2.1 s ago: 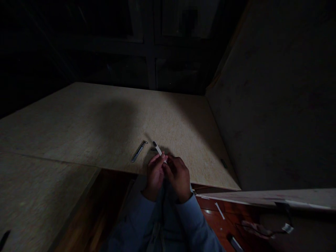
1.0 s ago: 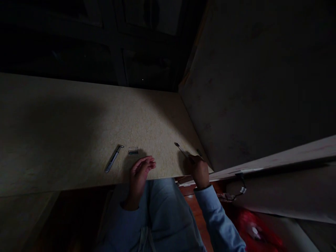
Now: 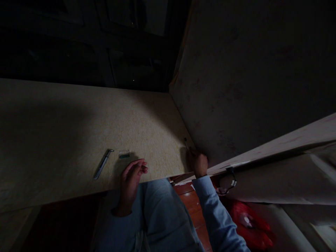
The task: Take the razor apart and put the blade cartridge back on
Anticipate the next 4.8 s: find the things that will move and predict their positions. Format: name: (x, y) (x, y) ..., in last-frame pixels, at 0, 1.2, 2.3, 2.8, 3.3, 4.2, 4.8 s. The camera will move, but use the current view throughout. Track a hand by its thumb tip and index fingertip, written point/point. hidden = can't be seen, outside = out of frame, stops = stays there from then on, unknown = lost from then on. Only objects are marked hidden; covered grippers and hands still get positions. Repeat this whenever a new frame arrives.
silver and black razor handle: (103, 164) (103, 164) (103, 164) (101, 165) (102, 164) (109, 167) (120, 172)
razor blade cartridge: (124, 155) (124, 155) (124, 155) (124, 155) (124, 155) (124, 157) (137, 156)
left hand: (142, 163)/(142, 161) (142, 163)/(143, 161) (139, 196)/(145, 192) (102, 168)/(100, 162) (105, 166)/(106, 164) (111, 169)/(112, 164) (121, 167)/(125, 166)
right hand: (188, 152)/(189, 151) (195, 153)/(192, 151) (151, 158)/(149, 158) (152, 158)/(151, 158) (151, 157)/(151, 158) (124, 157)/(122, 159) (136, 160)/(138, 157)

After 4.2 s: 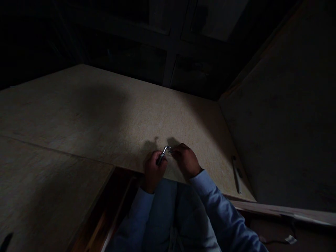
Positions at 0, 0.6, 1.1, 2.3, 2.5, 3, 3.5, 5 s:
silver and black razor handle: (162, 155) (176, 165) (188, 163) (188, 165) (189, 166) (194, 171) (197, 171) (200, 172)
razor blade cartridge: (172, 151) (192, 156) (197, 160) (198, 164) (200, 165) (205, 167) (214, 165) (207, 169)
left hand: (164, 158)/(164, 154) (179, 161)/(179, 161) (197, 159)/(195, 157) (196, 163)/(196, 163) (200, 165)/(197, 162) (206, 170)/(202, 168) (198, 165)/(201, 171) (201, 168)/(195, 182)
right hand: (173, 152)/(170, 152) (192, 160)/(191, 158) (200, 161)/(196, 162) (206, 164)/(199, 161) (208, 162)/(198, 172) (210, 166)/(203, 173) (221, 167)/(211, 162) (217, 172)/(202, 164)

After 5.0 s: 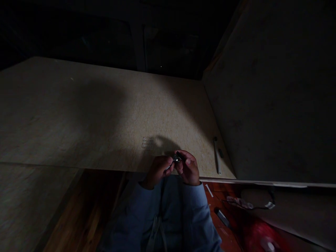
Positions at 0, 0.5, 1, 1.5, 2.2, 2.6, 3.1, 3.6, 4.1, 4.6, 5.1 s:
left hand: (171, 158)/(169, 172) (171, 158)/(168, 172) (173, 158)/(171, 171) (174, 159)/(172, 171) (173, 160)/(174, 170) (174, 160)/(175, 169) (174, 161)/(176, 169) (175, 162)/(175, 170) (177, 162)/(175, 170) (176, 162)/(171, 171) (175, 161)/(172, 171)

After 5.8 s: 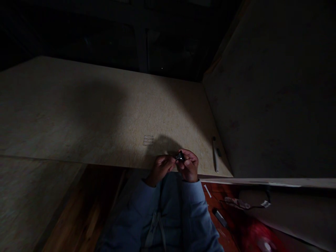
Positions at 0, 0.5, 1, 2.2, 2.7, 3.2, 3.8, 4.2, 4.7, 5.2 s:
silver and black razor handle: (175, 160) (176, 158) (175, 156) (189, 147) (203, 152) stops
razor blade cartridge: (182, 156) (183, 154) (181, 151) (194, 139) (202, 139) stops
clear plastic blade cover: (149, 140) (149, 140) (149, 140) (149, 140) (149, 140) (149, 140) (148, 140) (148, 140) (173, 142) (196, 143)
left hand: (174, 158)/(172, 167) (177, 157)/(174, 165) (174, 154)/(175, 161) (195, 145)/(193, 145) (208, 143)/(204, 144) (206, 142)/(203, 143) (174, 142)/(174, 138) (149, 146)/(148, 133) (179, 146)/(178, 133) (198, 150)/(199, 138)
right hand: (185, 160)/(180, 151) (185, 157)/(180, 149) (184, 153)/(180, 146) (196, 164)/(190, 161) (199, 165)/(194, 159) (200, 165)/(195, 160) (199, 165)/(194, 161) (196, 166)/(192, 161) (196, 166)/(192, 163) (199, 167)/(193, 164)

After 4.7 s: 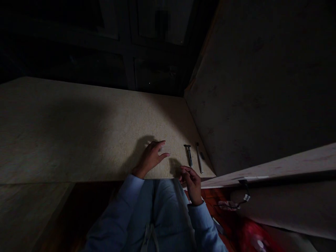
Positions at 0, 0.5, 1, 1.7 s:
clear plastic blade cover: (162, 150) (183, 150) stops
left hand: (167, 154)/(166, 142) (185, 156)/(185, 146) stops
right hand: (183, 170)/(180, 168) (185, 171)/(181, 169) (185, 171)/(181, 169) (202, 164)/(198, 162)

